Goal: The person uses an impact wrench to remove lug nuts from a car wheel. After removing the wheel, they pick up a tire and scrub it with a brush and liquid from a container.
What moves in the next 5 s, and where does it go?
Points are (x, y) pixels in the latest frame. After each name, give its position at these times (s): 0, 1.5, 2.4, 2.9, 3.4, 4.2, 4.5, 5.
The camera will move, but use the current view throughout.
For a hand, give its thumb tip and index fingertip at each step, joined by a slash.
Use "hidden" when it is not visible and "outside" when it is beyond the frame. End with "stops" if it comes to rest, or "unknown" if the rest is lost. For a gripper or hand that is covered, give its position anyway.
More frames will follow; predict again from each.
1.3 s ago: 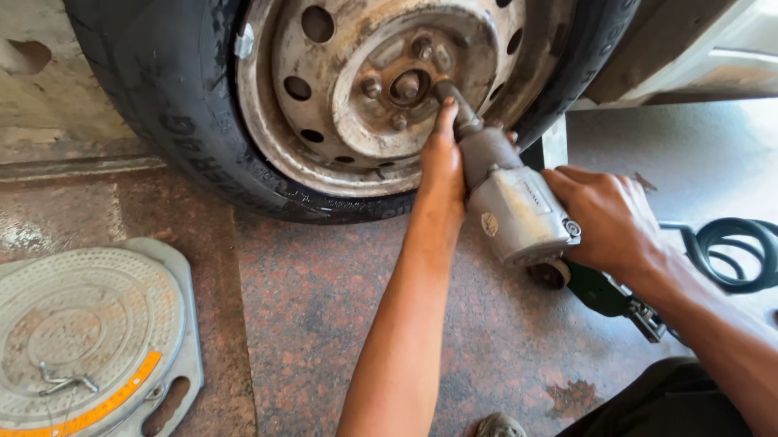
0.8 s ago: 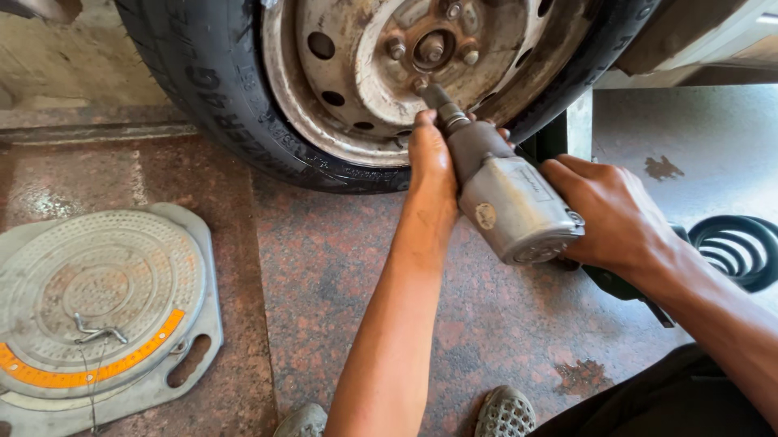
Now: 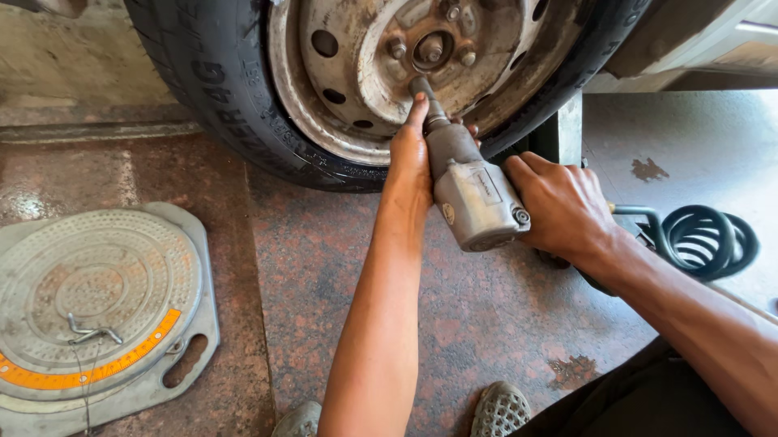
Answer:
silver pneumatic impact wrench: (470, 186) (539, 154) (528, 150) (531, 178) (525, 173) (506, 199) (473, 197) (465, 196)
left hand: (420, 90)/(449, 113) (458, 51)/(499, 65) (468, 21)/(473, 44) (465, 93)/(501, 104) (465, 66)/(495, 95) (434, 99)/(464, 114) (415, 97)/(445, 121) (404, 102)/(437, 118)
right hand: (503, 222)/(512, 174) (560, 203)/(572, 158) (547, 195)/(546, 132) (571, 214)/(565, 160) (559, 206)/(563, 160) (544, 237)/(544, 186) (510, 224)/(512, 177) (507, 215)/(500, 175)

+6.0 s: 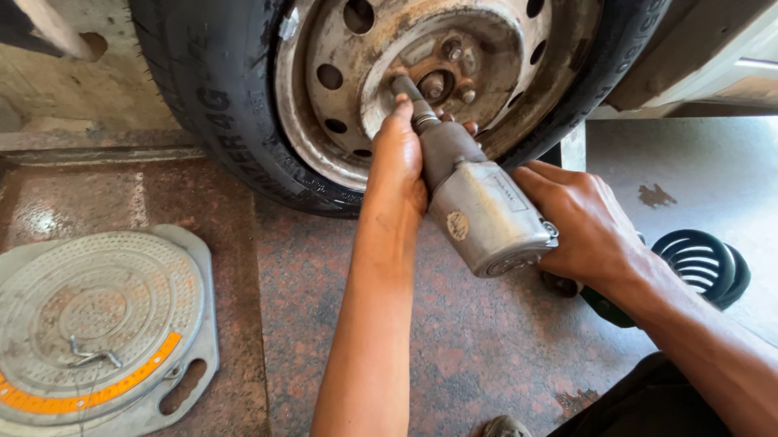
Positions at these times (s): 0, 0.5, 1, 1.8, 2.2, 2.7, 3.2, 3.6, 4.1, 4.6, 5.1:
silver pneumatic impact wrench: (477, 198) (464, 196) (469, 203) (514, 211) (521, 186) (532, 184) (541, 208) (529, 202) (530, 210) (526, 249) (482, 348)
left hand: (400, 93)/(439, 110) (401, 85)/(433, 109) (407, 86)/(435, 108) (437, 93)/(465, 104) (459, 67)/(485, 80) (463, 67)/(493, 91) (471, 105)/(506, 116) (480, 93)/(501, 117) (477, 97)/(498, 119) (464, 117)/(479, 143) (349, 251)/(385, 274)
right hand: (515, 237)/(503, 183) (493, 233)/(495, 183) (496, 240)/(487, 191) (539, 259)/(532, 195) (554, 233)/(549, 167) (554, 232)/(556, 176) (579, 250)/(567, 182) (561, 241)/(561, 188) (559, 246)/(557, 191) (566, 260)/(549, 220) (534, 321)/(506, 284)

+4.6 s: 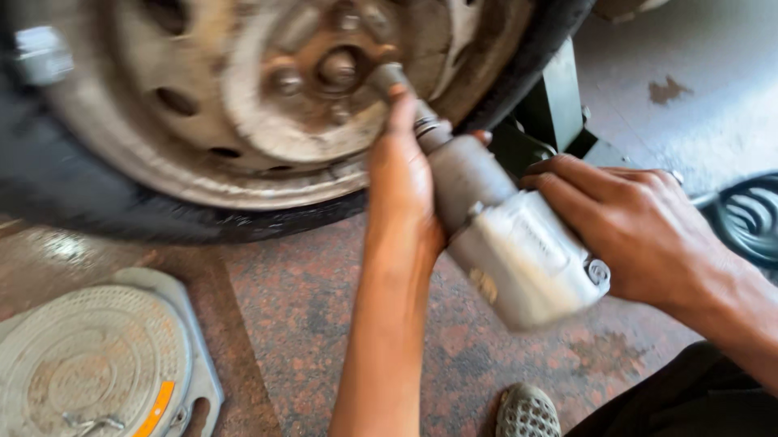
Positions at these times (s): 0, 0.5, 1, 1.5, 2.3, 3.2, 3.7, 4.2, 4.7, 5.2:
silver pneumatic impact wrench: (508, 233) (515, 338) hidden hidden hidden hidden hidden hidden hidden hidden
left hand: (397, 83)/(429, 108) (287, 300)/(342, 307) unknown
right hand: (561, 230)/(533, 187) (521, 345)/(481, 304) unknown

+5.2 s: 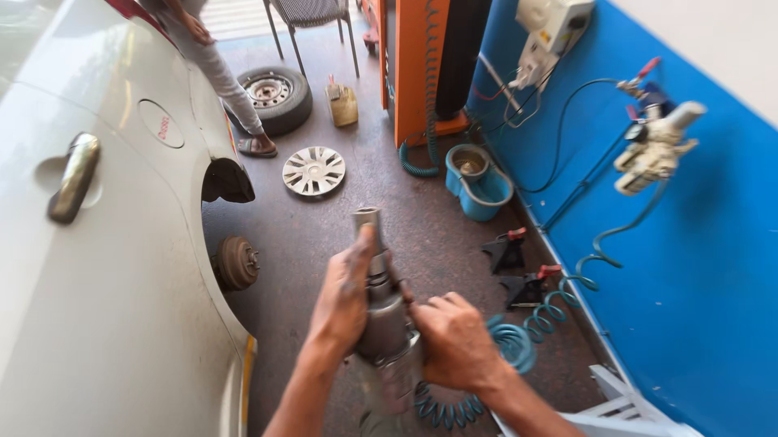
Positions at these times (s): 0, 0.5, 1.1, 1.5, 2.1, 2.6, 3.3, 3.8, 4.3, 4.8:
silver pneumatic impact wrench: (387, 334) (365, 156) (388, 194) (382, 209) (387, 221) (370, 163) stops
white plastic hubcap: (314, 171) (314, 171) (314, 171) (314, 171) (294, 190) (284, 183) hidden hidden hidden hidden
red-handled paintbrush: (336, 92) (336, 92) (336, 92) (336, 92) (336, 92) (336, 92) (338, 98) (350, 109) (362, 119) (373, 128)
left hand: (360, 235)/(385, 264) (381, 146)/(379, 160) (399, 180)/(393, 184) (390, 203)/(386, 206) (326, 198)/(322, 193) (319, 176)/(317, 184) (326, 101)/(323, 104) (343, 85)/(346, 89) outside/(361, 0) (298, 77)/(298, 87)
right hand: (421, 347)/(415, 319) (405, 222)/(397, 179) (409, 240)/(408, 230) (399, 239)/(399, 221) (395, 235)/(402, 224) (355, 143)/(361, 147) (335, 102)/(340, 95) (348, 46)/(359, 45) outside (344, 62)/(354, 66)

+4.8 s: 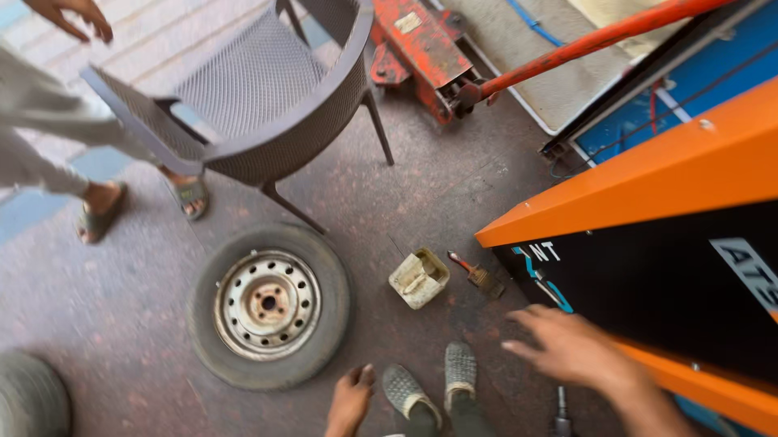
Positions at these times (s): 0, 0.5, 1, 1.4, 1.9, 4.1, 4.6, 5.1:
tire on a rusty steel rim: (270, 306) (270, 306) (270, 306) (272, 309) (294, 322) hidden hidden (276, 330)
red-handled paintbrush: (477, 274) (477, 274) (477, 274) hidden hidden (503, 248) (449, 234) (440, 241)
left hand: (369, 351)/(373, 358) (404, 338)/(403, 342) (343, 341)/(302, 331) (347, 350)/(307, 322) (339, 327)/(297, 308) unknown
right hand: (512, 353)/(516, 322) (480, 309)/(483, 292) (385, 320)/(381, 333) (357, 312)/(343, 319) (367, 291)/(350, 287) (490, 257)/(494, 255) (433, 257)/(430, 252) (434, 264)/(427, 253)

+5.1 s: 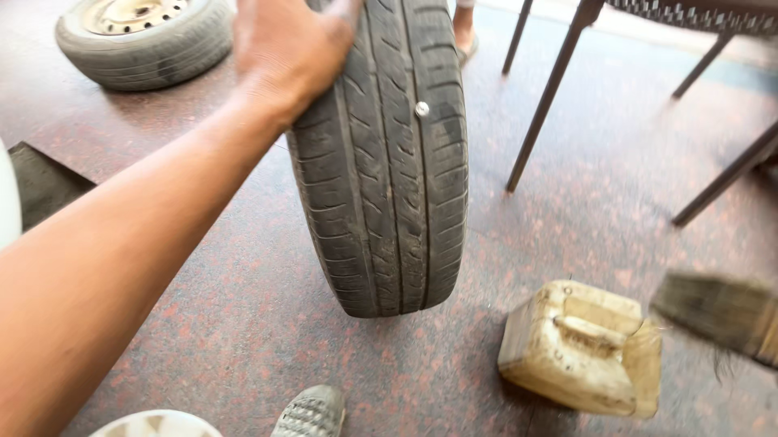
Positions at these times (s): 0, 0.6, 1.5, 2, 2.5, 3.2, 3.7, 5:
tire on a rusty steel rim: (383, 158) (351, 128) (359, 130) (359, 134) (364, 140) (373, 140) (367, 153) hidden
red-handled paintbrush: (735, 318) outside outside outside (480, 32) (418, 278) (471, 225) (756, 412)
left hand: outside outside outside outside outside outside (359, 35)/(342, 33) unknown
right hand: (722, 311)/(707, 294) outside outside outside (501, 33)/(489, 17) (423, 256)/(384, 230) (475, 255)/(452, 226) (684, 400)/(691, 398)

